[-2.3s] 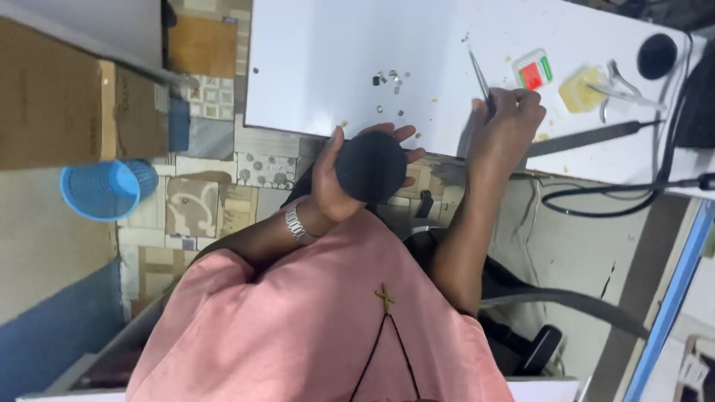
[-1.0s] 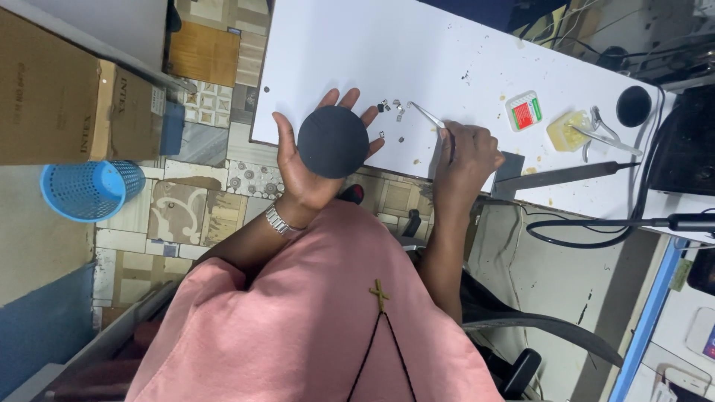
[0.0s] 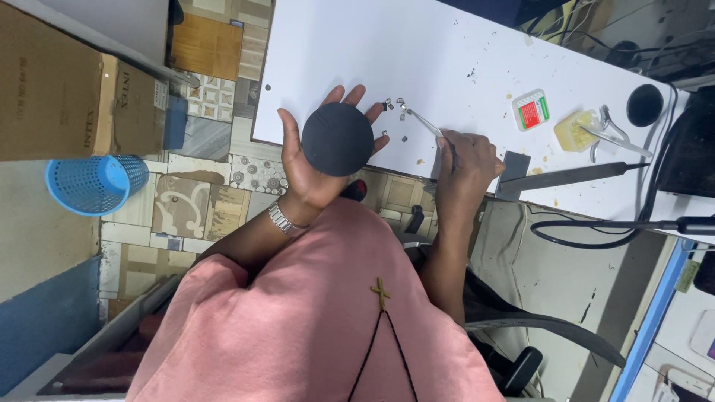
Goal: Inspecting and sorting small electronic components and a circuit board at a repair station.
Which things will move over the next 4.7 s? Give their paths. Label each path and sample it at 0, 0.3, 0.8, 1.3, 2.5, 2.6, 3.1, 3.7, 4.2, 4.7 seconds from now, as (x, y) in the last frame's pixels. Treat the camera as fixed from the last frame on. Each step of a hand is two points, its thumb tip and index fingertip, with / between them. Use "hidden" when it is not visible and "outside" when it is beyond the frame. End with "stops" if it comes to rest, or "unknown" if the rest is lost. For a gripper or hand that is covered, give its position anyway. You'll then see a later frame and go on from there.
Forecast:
black round disc: (337, 140) (337, 138) (337, 137) (335, 137) (317, 133) (316, 132) stops
metal tweezers: (432, 128) (436, 127) (428, 130) (429, 130) (399, 156) (398, 155) (397, 156) (401, 146) (403, 126) (419, 128)
left hand: (278, 113)/(339, 86) (278, 113)/(339, 85) (278, 113)/(337, 85) (278, 113)/(337, 85) (257, 114)/(316, 85) (256, 114)/(315, 84) (257, 113)/(316, 85) (257, 111)/(318, 89) (254, 113)/(317, 89) (259, 104)/(317, 89)
right hand: (443, 137)/(444, 132) (447, 139)/(447, 134) (451, 141)/(444, 143) (451, 139)/(445, 144) (407, 169)/(410, 161) (405, 169)/(408, 160) (404, 170)/(407, 161) (405, 163)/(410, 147) (427, 148)/(415, 124) (445, 132)/(424, 122)

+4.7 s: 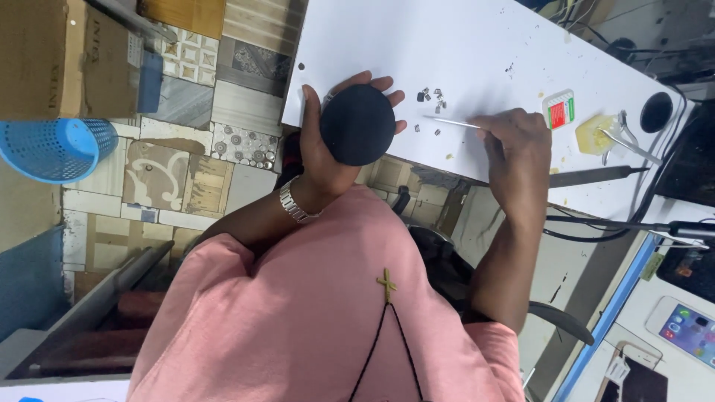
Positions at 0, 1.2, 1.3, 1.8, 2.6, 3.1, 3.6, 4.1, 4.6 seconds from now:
black round disc: (357, 125) (363, 121) (370, 120) (375, 122) (371, 110) stops
metal tweezers: (460, 124) (459, 107) (448, 128) (476, 123) (468, 122) (467, 123) (495, 144) (455, 168) (452, 163)
left hand: (305, 89)/(369, 77) (311, 86)/(372, 67) (321, 84)/(382, 67) (321, 84)/(386, 69) (313, 77)/(380, 59) (312, 77)/(379, 61) stops
right hand: (486, 130)/(469, 119) (482, 114)/(473, 106) (473, 133)/(465, 123) (506, 138)/(501, 127) (490, 140)/(492, 128) (487, 140)/(488, 125) (497, 174)/(499, 172) (464, 190)/(469, 180) (463, 186)/(464, 179)

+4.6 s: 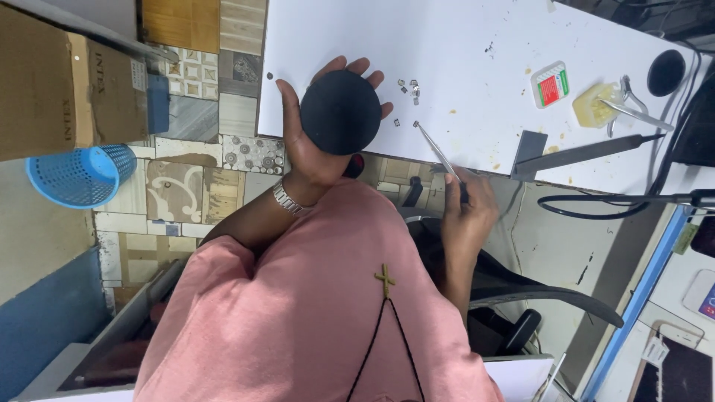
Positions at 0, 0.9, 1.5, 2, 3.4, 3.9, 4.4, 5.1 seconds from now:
black round disc: (340, 113) (350, 113) (336, 103) (336, 103) (339, 103) (339, 115) (340, 120) (350, 178)
metal tweezers: (438, 153) (429, 140) (417, 149) (419, 150) (416, 134) (419, 132) (421, 137) (418, 127)
small silver connector: (416, 124) (355, 93) (336, 83) (336, 83) (338, 82) (341, 94) (343, 100) (362, 165)
small silver connector: (397, 122) (397, 122) (397, 122) (397, 122) (393, 107) (396, 108) (398, 112) (389, 116)
left hand: (279, 85)/(344, 63) (293, 80)/(359, 63) (271, 78)/(338, 52) (273, 78)/(339, 52) (275, 78)/(340, 50) (276, 87)/(343, 65) (280, 88)/(346, 71) (299, 136)/(355, 142)
right hand: (450, 175)/(452, 168) (438, 166)/(445, 152) (437, 173)/(441, 163) (436, 175)/(441, 165) (435, 159)/(437, 146) (438, 155)/(440, 145) (440, 159)/(444, 146) (441, 139)/(439, 130)

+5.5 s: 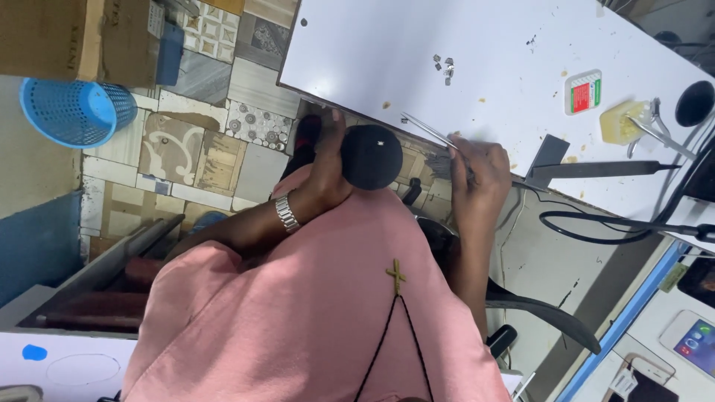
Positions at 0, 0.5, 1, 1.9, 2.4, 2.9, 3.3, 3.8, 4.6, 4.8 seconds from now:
black round disc: (371, 156) (378, 160) (380, 162) (386, 164) (399, 170) (403, 170) (403, 173) (402, 172) (399, 169) (394, 177)
metal tweezers: (431, 131) (418, 155) (476, 109) (439, 151) (455, 159) (457, 175) (455, 170) (450, 169) (449, 166) (483, 136)
small silver connector: (380, 143) (388, 147) (390, 151) (395, 152) (411, 159) (415, 158) (415, 160) (413, 160) (409, 162) (404, 170)
small silver connector: (404, 119) (387, 138) (388, 140) (395, 141) (409, 147) (413, 148) (412, 149) (412, 148) (408, 150) (405, 160)
left hand: (338, 110)/(374, 121) (345, 113)/(381, 131) (346, 114)/(380, 127) (371, 123)/(383, 134) (386, 128)/(397, 142) (386, 129)/(402, 144) (390, 132)/(404, 147) (390, 134)/(402, 145) (395, 142)/(395, 141) (393, 159)/(403, 143)
right hand: (454, 147)/(452, 138) (444, 171)/(444, 162) (496, 134)/(497, 122) (459, 167)/(458, 157) (467, 179)/(472, 171) (474, 191)/(474, 183) (475, 189)/(473, 180) (475, 189)/(473, 181) (473, 181)/(473, 173) (503, 153)/(501, 145)

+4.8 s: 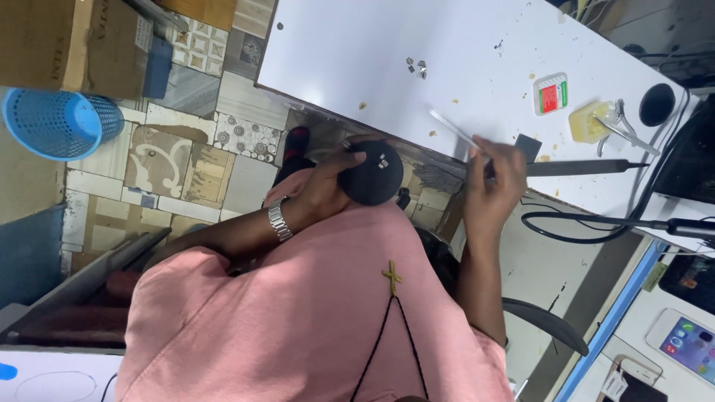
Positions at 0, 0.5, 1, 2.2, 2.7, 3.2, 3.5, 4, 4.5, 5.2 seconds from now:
metal tweezers: (456, 131) (436, 102) (437, 135) (413, 162) (429, 129) (410, 156) (422, 133) (409, 152) (408, 145) (400, 156)
small silver connector: (381, 165) (368, 159) hidden hidden hidden hidden hidden hidden hidden hidden
small silver connector: (382, 156) (369, 151) hidden hidden hidden hidden hidden hidden hidden hidden
small silver connector: hidden (400, 87) (382, 111) stops
small silver connector: hidden hidden (386, 122) (386, 122) (386, 122) (386, 122) (386, 122) (375, 139) (376, 138) hidden
small silver connector: hidden hidden (394, 119) (394, 119) (394, 119) (378, 145) (376, 145) hidden hidden hidden
small silver connector: hidden (408, 90) (408, 117) (382, 140) (380, 139) hidden hidden hidden hidden hidden
left hand: (369, 154)/(379, 139) (348, 145)/(356, 132) (354, 141)/(360, 135) (364, 145)/(367, 135) (358, 150)/(358, 139) (360, 153)/(361, 136) (357, 150)/(358, 137) (355, 152)/(358, 132) (352, 150)/(358, 131) (349, 150)/(349, 135)
right hand: (476, 147)/(474, 139) (466, 119)/(455, 108) (462, 154)/(458, 146) (442, 174)/(436, 167) (451, 143)/(446, 134) (440, 167)/(434, 158) (447, 146)/(440, 137) (435, 159)/(428, 151) (438, 159)/(430, 149) (426, 165)/(421, 156)

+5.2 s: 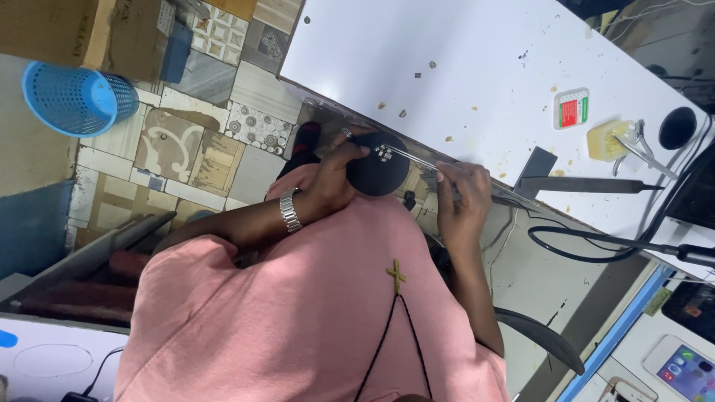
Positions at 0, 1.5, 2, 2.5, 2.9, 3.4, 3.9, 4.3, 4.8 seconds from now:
black round disc: (378, 164) (375, 162) (376, 160) (375, 160) (370, 160) (369, 159) (363, 157) (363, 157) (362, 164)
metal tweezers: (417, 160) (462, 86) (441, 108) (427, 122) (423, 140) (442, 89) (417, 138) (411, 145) (413, 152)
small silver connector: (418, 75) (418, 75) (418, 75) (418, 75) (418, 75) (418, 75) (375, 129) hidden hidden
small silver connector: (432, 65) (432, 63) (409, 99) (390, 119) (388, 135) (384, 135) hidden hidden hidden
left hand: (366, 150)/(367, 135) (367, 146)/(372, 128) (367, 143)/(373, 128) (366, 144)/(370, 129) (361, 145)/(370, 127) (357, 145)/(370, 125) (350, 141)/(358, 121) (350, 143)/(360, 122) (346, 150)/(355, 129)
right hand: (442, 171)/(438, 162) (484, 107)/(479, 99) (470, 118)/(465, 113) (458, 132)/(451, 127) (452, 148)/(444, 144) (465, 106)/(459, 102) (444, 144)/(438, 140) (436, 153)/(431, 148) (437, 163)/(433, 161)

